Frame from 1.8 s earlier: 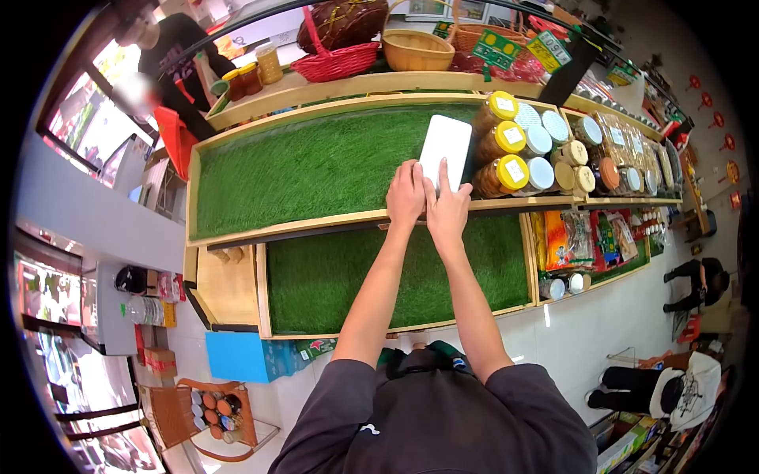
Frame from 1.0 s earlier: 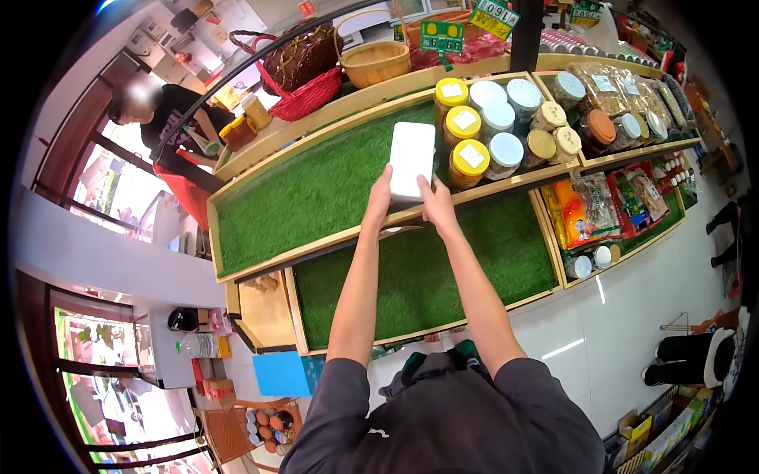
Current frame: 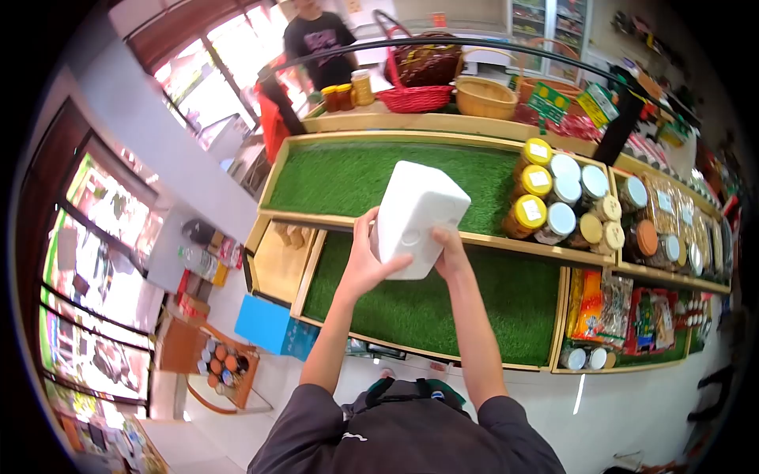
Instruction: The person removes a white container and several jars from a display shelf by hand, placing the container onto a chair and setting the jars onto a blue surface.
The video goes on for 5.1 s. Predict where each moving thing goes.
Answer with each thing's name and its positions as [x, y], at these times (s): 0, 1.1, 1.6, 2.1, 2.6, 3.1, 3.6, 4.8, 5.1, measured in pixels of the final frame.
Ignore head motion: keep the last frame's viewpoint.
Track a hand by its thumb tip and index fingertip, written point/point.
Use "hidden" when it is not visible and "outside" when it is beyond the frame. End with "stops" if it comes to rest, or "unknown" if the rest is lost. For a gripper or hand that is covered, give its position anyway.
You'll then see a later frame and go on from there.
white rectangular container: [420, 217] [230, 433] [204, 394] [182, 352] [183, 355] [194, 375] [197, 378] [194, 375] [196, 367]
left hand: [411, 259]/[379, 210] [239, 434]/[253, 434] [215, 400]/[227, 401] [190, 356]/[198, 359] [187, 357]/[197, 359] [202, 378]/[209, 381] [207, 383]/[211, 388] [204, 383]/[210, 384] [205, 375]/[206, 374]
right hand: [428, 233]/[420, 207] [236, 424]/[246, 428] [214, 389]/[222, 395] [192, 346]/[201, 352] [193, 350]/[201, 355] [200, 371]/[208, 373] [202, 376]/[208, 376] [203, 381]/[214, 377] [204, 374]/[215, 373]

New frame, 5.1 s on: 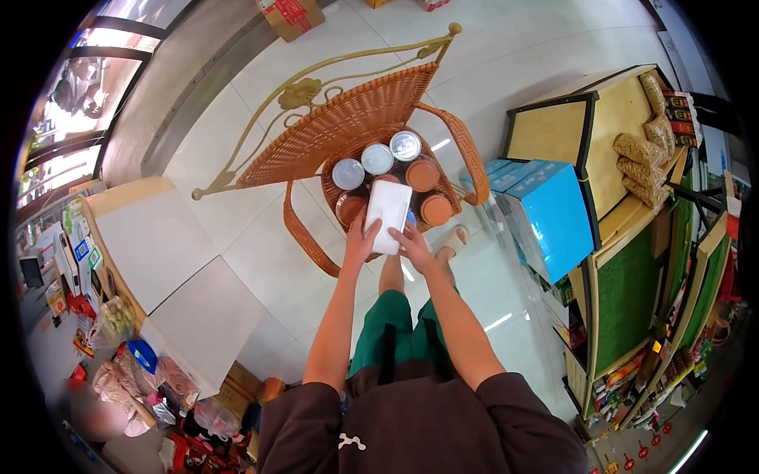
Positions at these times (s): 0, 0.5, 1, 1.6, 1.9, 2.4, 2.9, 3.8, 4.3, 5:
white rectangular container: [388, 214] [402, 203] [382, 204] [374, 204] [374, 204] [383, 202] stops
left hand: [379, 223]/[365, 206] [387, 213]/[377, 195] [368, 208]/[359, 192] [360, 209]/[342, 194] [360, 212]/[342, 204] [353, 218]/[331, 213] [339, 228]/[320, 225] [552, 322]/[552, 316] [550, 307]/[546, 296] [615, 346]/[613, 339]
right hand: [392, 230]/[398, 221] [404, 220]/[398, 214] [380, 220]/[377, 215] [371, 221]/[373, 215] [376, 215]/[381, 211] [386, 230]/[398, 218] [468, 256]/[477, 247] [492, 384]/[487, 378] [501, 388]/[494, 382] [607, 378]/[604, 371]

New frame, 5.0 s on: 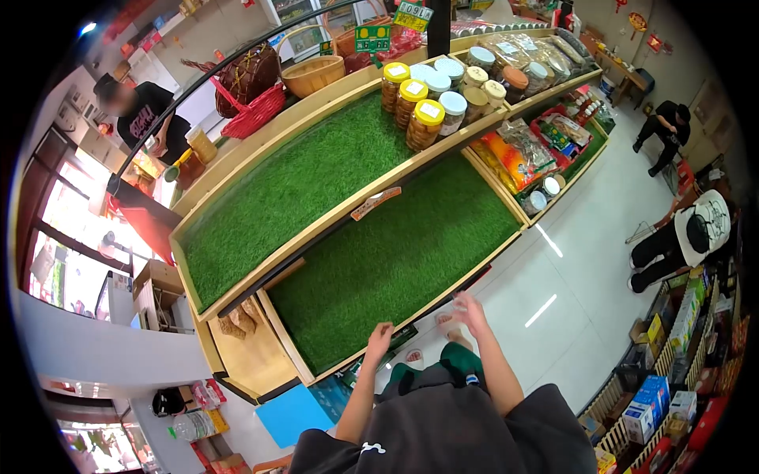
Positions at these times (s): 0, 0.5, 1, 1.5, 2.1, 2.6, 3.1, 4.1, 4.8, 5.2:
yellow-lidded jar: [425, 124] [425, 124] [425, 122] [429, 128] [421, 241] [470, 415] [487, 469] [340, 455] [286, 442] [279, 438]
left hand: [392, 327]/[391, 325] [427, 138]/[408, 131] [421, 115]/[410, 121] [426, 125]/[408, 121] [431, 257]/[385, 251] [481, 419]/[456, 436] [500, 471]/outside [336, 471]/[336, 467] [278, 452]/[281, 443] [269, 448]/[271, 438]
right hand: [464, 294]/[459, 295] [449, 125]/[442, 128] [432, 121]/[424, 125] [436, 123]/[422, 127] [464, 208]/[415, 222] [469, 405]/[453, 416] outside [321, 458]/[329, 459] [271, 448]/[274, 442] [263, 442]/[267, 431]

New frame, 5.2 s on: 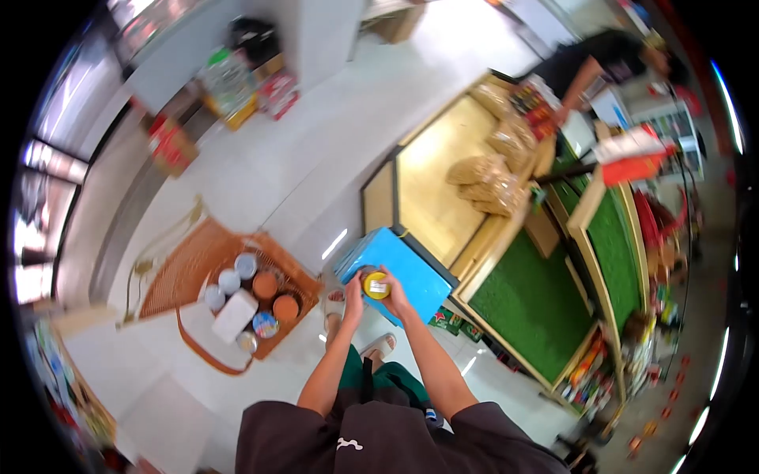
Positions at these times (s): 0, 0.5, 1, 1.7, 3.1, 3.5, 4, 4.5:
left hand: [354, 279]/[361, 270] [371, 280]/[362, 262] [337, 302]/[330, 288] [352, 338]/[349, 323] [584, 367]/[584, 365] [646, 336]/[644, 325] [638, 331]/[635, 325] [635, 329]/[631, 327]
right hand: [381, 279]/[379, 265] [472, 299]/[453, 286] outside outside [524, 405]/[520, 403] [558, 378]/[555, 375] [605, 373]/[605, 367] [635, 342]/[635, 335]

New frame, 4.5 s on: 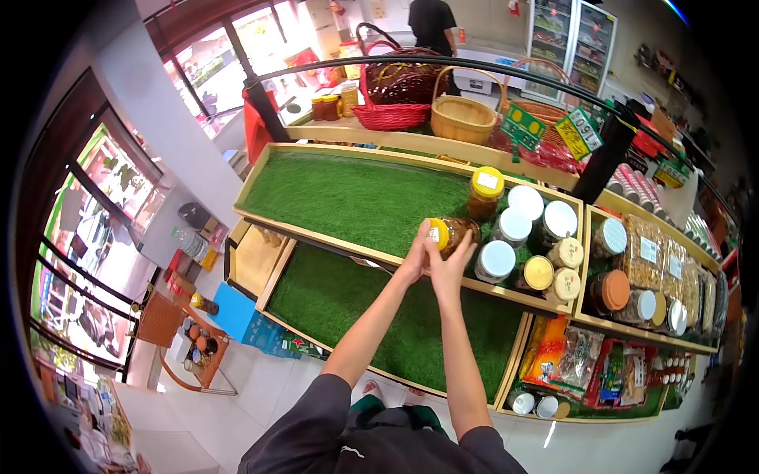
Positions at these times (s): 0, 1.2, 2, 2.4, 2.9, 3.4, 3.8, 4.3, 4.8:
yellow-lidded jar: [452, 235] [285, 394] [223, 375] [209, 343] [209, 322] [212, 314] stops
left hand: [426, 222]/[446, 227] [274, 390]/[275, 382] [213, 372]/[216, 369] [201, 340]/[206, 338] [202, 314]/[208, 313] [206, 311]/[213, 313] [203, 305]/[211, 307] [207, 306]/[216, 311] [201, 307]/[209, 310]
right hand: [429, 241]/[472, 232] [274, 390]/[275, 379] [213, 368]/[217, 365] [199, 334]/[205, 333] [202, 309]/[210, 311] [204, 303]/[211, 305] [207, 302]/[211, 302] [200, 306]/[213, 303] [260, 363]/[269, 366]

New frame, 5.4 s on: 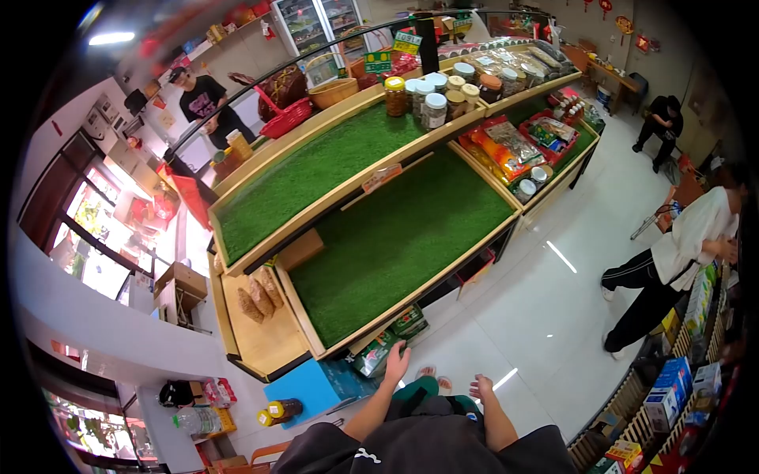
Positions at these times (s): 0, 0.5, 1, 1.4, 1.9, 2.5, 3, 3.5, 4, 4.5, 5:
yellow-lidded jar: [395, 96] [395, 96] [395, 96] [395, 96] [391, 92] [393, 103] [385, 135] [381, 316] [374, 395] [338, 395] [310, 392]
left hand: [409, 350]/[401, 342] [431, 300]/[433, 303] [411, 190]/[409, 185] [387, 119]/[380, 118] [385, 82]/[387, 90] [388, 96]/[387, 99] [400, 130]/[364, 134] [383, 318]/[370, 326] [373, 403]/[370, 404] [329, 402]/[332, 404] [302, 397]/[307, 399]
right hand: [475, 375]/[475, 377] [482, 310]/[480, 314] [427, 136]/[425, 137] [400, 91]/[410, 101] [397, 84]/[403, 101] [402, 96]/[397, 100] [404, 124]/[381, 127] [387, 310]/[367, 302] [370, 392]/[362, 384] [328, 393]/[332, 391] [299, 390]/[305, 388]

